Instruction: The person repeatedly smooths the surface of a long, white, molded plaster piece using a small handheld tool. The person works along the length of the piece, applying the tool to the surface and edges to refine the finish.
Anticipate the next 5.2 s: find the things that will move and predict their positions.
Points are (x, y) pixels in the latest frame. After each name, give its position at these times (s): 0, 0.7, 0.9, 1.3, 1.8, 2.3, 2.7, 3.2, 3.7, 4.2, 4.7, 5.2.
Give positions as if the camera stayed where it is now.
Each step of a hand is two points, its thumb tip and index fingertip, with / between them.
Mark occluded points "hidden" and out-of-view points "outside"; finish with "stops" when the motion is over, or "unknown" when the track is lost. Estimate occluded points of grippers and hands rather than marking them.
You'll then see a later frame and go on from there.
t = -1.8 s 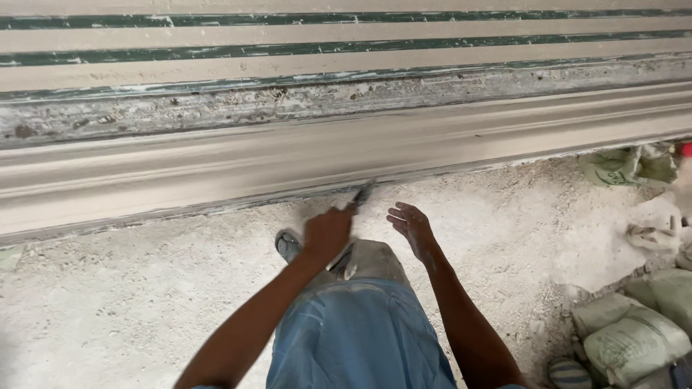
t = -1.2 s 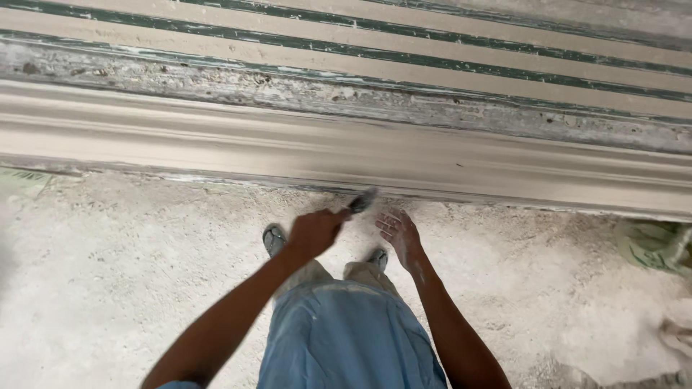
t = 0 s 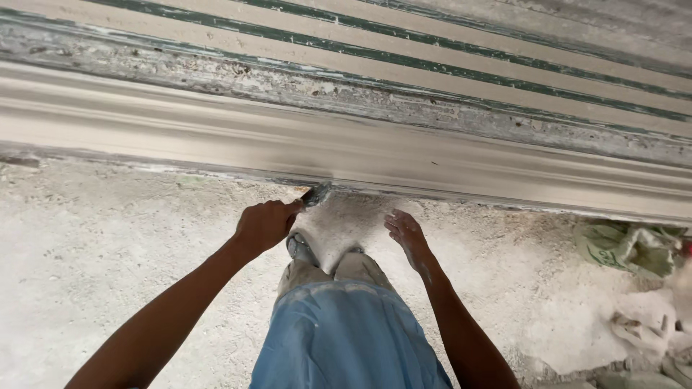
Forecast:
small metal putty knife: (307, 200) (338, 253) (357, 249) (422, 204) (399, 240) (374, 278) (347, 248) (342, 219) (351, 221) (273, 218) (379, 222) (420, 223)
left hand: (296, 215)/(301, 207) (339, 269)/(328, 245) (370, 267)/(357, 256) (433, 206)/(431, 208) (418, 228)/(417, 234) (376, 290)/(376, 294) (344, 260)/(338, 242) (328, 235)/(337, 228) (344, 231)/(352, 223) (263, 232)/(268, 225) (367, 237)/(377, 230) (408, 240)/(414, 233)
right hand: (397, 216)/(392, 210) (415, 231)/(411, 246) (401, 230)/(395, 220) (443, 229)/(433, 222) (470, 210)/(448, 212) (485, 220)/(479, 210) (455, 228)/(461, 204) (443, 215)/(466, 185) (440, 217)/(464, 187) (445, 217)/(469, 187) (452, 218)/(469, 188) (500, 223)/(530, 202)

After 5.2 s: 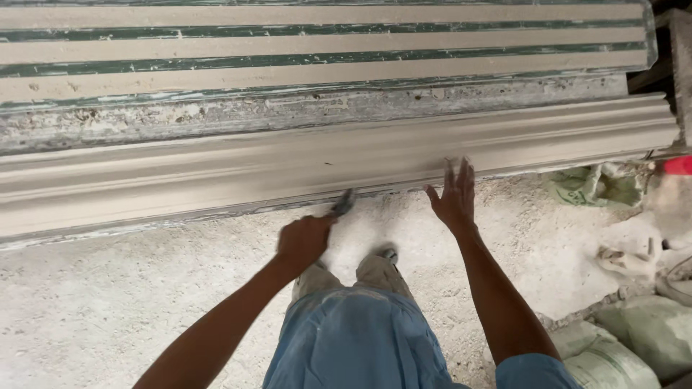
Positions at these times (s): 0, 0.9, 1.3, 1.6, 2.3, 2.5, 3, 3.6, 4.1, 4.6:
small metal putty knife: (337, 210) (426, 195) (465, 193) (456, 194) (508, 190) (517, 192) (514, 201) (538, 194) (545, 195) (568, 193)
left hand: (327, 229)/(335, 221) (421, 212)/(422, 204) (458, 211)/(451, 213) (450, 217)/(453, 205) (500, 208)/(500, 202) (512, 207)/(511, 205) (515, 211)/(513, 210) (533, 211)/(529, 209) (540, 209)/(537, 205) (572, 206)/(564, 206)
right hand: (424, 187)/(448, 160) (471, 191)/(491, 167) (488, 193)/(509, 169) (495, 200)/(505, 181) (507, 203)/(484, 202) (531, 194)/(505, 196) (566, 192)/(543, 189) (554, 190)/(532, 190) (561, 191)/(536, 191) (609, 177)/(574, 179)

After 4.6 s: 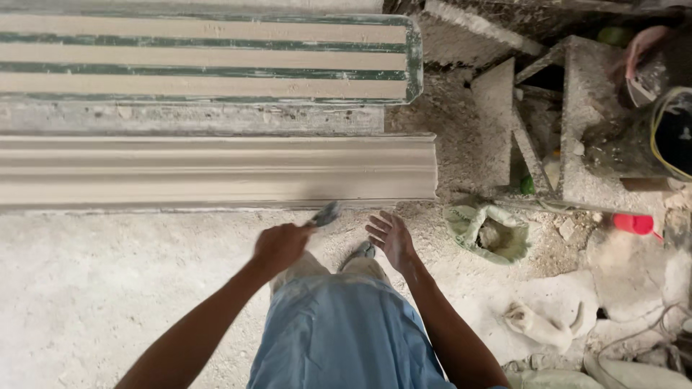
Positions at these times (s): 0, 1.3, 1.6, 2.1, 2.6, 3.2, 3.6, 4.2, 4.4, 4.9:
small metal putty knife: (317, 220) (406, 215) (420, 218) (456, 228) (460, 232) (457, 218) (458, 220) (454, 199) (454, 186) (448, 170)
left hand: (308, 235)/(313, 234) (394, 231)/(405, 223) (410, 229)/(417, 223) (417, 220)/(419, 206) (388, 163)/(385, 146) (389, 162)/(389, 145) (388, 162)/(389, 144) (391, 164)/(392, 144) (392, 164)/(393, 145) (392, 169)/(390, 149)
right hand: (395, 215)/(380, 212) (455, 216)/(433, 209) (460, 219)/(446, 214) (457, 247)/(451, 238) (457, 232)/(454, 224) (452, 222)/(449, 217) (459, 218)/(453, 214) (458, 201)/(450, 196) (455, 195)/(449, 195) (458, 179)/(454, 180)

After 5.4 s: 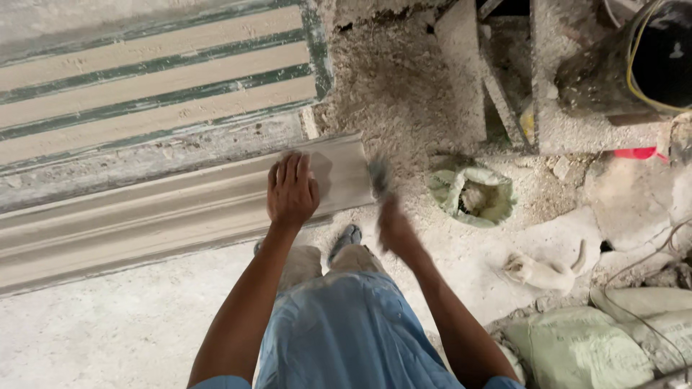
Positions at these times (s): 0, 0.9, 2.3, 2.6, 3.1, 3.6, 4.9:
small metal putty knife: (381, 187) (406, 195) outside outside outside outside outside
left hand: (310, 178)/(304, 156) (307, 181)/(300, 159) outside outside outside outside outside
right hand: (389, 209)/(392, 208) (399, 229)/(403, 222) outside outside outside outside outside

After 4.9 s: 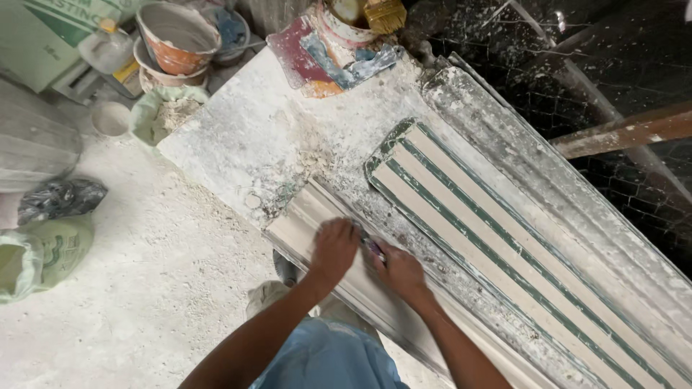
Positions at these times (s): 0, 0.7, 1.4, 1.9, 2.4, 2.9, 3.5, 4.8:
small metal putty knife: (368, 242) (323, 211) (319, 210) (334, 222) (362, 242) (395, 275) (411, 277) (488, 353)
left hand: (351, 246)/(354, 230) (309, 217)/(312, 197) (315, 217)/(330, 209) (325, 224)/(351, 220) (360, 248)/(373, 242) (400, 280)/(405, 275) (411, 289)/(415, 283) (491, 364)/(489, 351)
right hand: (375, 258)/(377, 242) (329, 225)/(335, 210) (407, 303)/(425, 291) (413, 319)/(429, 305) (440, 344)/(458, 335) (435, 346)/(453, 336) (440, 349)/(462, 339) outside

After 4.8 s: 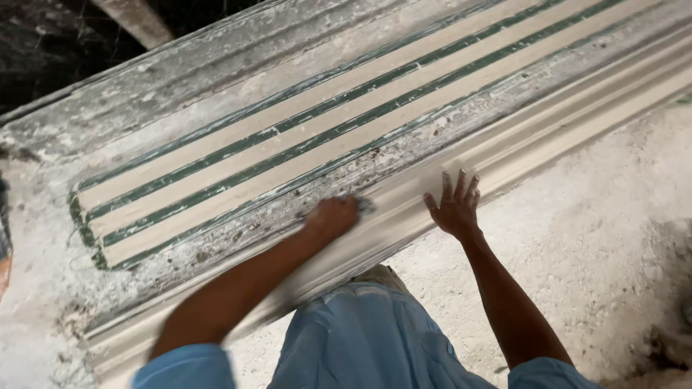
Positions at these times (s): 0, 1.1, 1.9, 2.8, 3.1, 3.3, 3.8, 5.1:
small metal putty knife: (344, 209) (374, 203) (406, 187) (480, 142) (495, 137) (469, 157) (528, 126) (597, 79)
left hand: (353, 212)/(345, 205) (379, 217)/(386, 197) (407, 191)/(415, 184) (481, 145)/(480, 139) (511, 141)/(498, 131) (472, 160)/(483, 145) (534, 129)/(526, 123) (606, 84)/(597, 80)
right hand: (427, 193)/(448, 167) (513, 153)/(520, 131) (513, 155)/(523, 132) (516, 150)/(536, 132) (597, 109)/(607, 89) (609, 101)/(614, 84) (600, 109)/(604, 91) (681, 60)/(687, 42)

